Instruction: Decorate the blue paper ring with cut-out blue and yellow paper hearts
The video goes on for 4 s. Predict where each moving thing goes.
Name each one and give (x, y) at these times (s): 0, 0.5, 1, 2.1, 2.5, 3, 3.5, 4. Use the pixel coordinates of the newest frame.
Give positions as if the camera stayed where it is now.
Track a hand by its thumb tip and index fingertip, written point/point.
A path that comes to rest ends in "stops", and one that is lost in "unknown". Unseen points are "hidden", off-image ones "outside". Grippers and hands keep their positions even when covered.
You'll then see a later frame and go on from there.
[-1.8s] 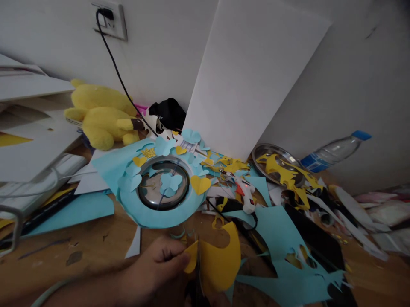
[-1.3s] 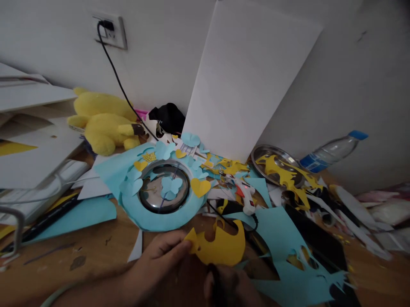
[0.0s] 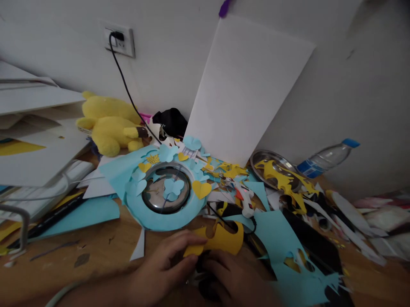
white hot glue gun: (245, 201) (245, 201) (245, 201) (261, 180) (237, 196) (230, 201) (231, 202) (250, 186)
small yellow paper heart: (193, 251) (202, 268) (203, 255) hidden hidden hidden hidden hidden
left hand: (196, 258)/(205, 244) (198, 265)/(217, 254) (201, 255)/(201, 269) (189, 255)/(201, 253) (188, 254)/(201, 252) (188, 250)/(200, 252) stops
right hand: (219, 283)/(202, 270) (206, 267)/(199, 269) (214, 259)/(212, 266) (255, 190)/(252, 191) (232, 206)/(240, 198) (239, 211)/(237, 207) (241, 211)/(240, 210) (243, 198)/(251, 197)

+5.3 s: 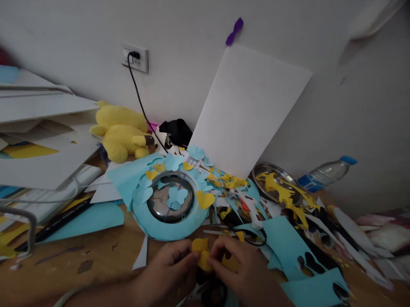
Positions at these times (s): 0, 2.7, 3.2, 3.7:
small yellow paper heart: (202, 253) (200, 215) stops
left hand: (205, 250)/(194, 263) (199, 268)/(205, 275) (192, 278)/(208, 268) (193, 273)/(208, 268)

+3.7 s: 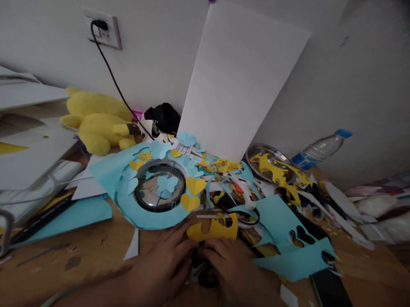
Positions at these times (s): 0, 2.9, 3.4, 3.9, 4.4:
yellow paper sheet with cut-outs: (215, 229) (186, 210) (185, 210) (188, 209) (190, 210)
left hand: (185, 259)/(200, 252) (193, 242)/(194, 259) (195, 244)/(196, 260) (193, 241)/(199, 251) (191, 237)/(198, 245)

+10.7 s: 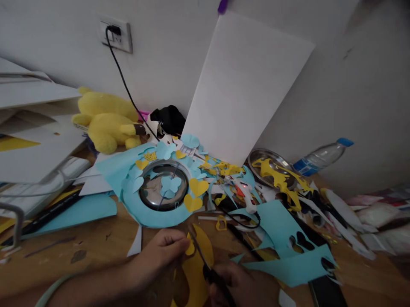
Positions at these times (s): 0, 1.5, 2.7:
yellow paper sheet with cut-outs: (196, 271) (196, 287) (196, 287)
small yellow paper heart: (190, 247) (203, 259) hidden
left hand: (195, 237)/(182, 259) (194, 266)/(203, 254) (191, 257)/(199, 264)

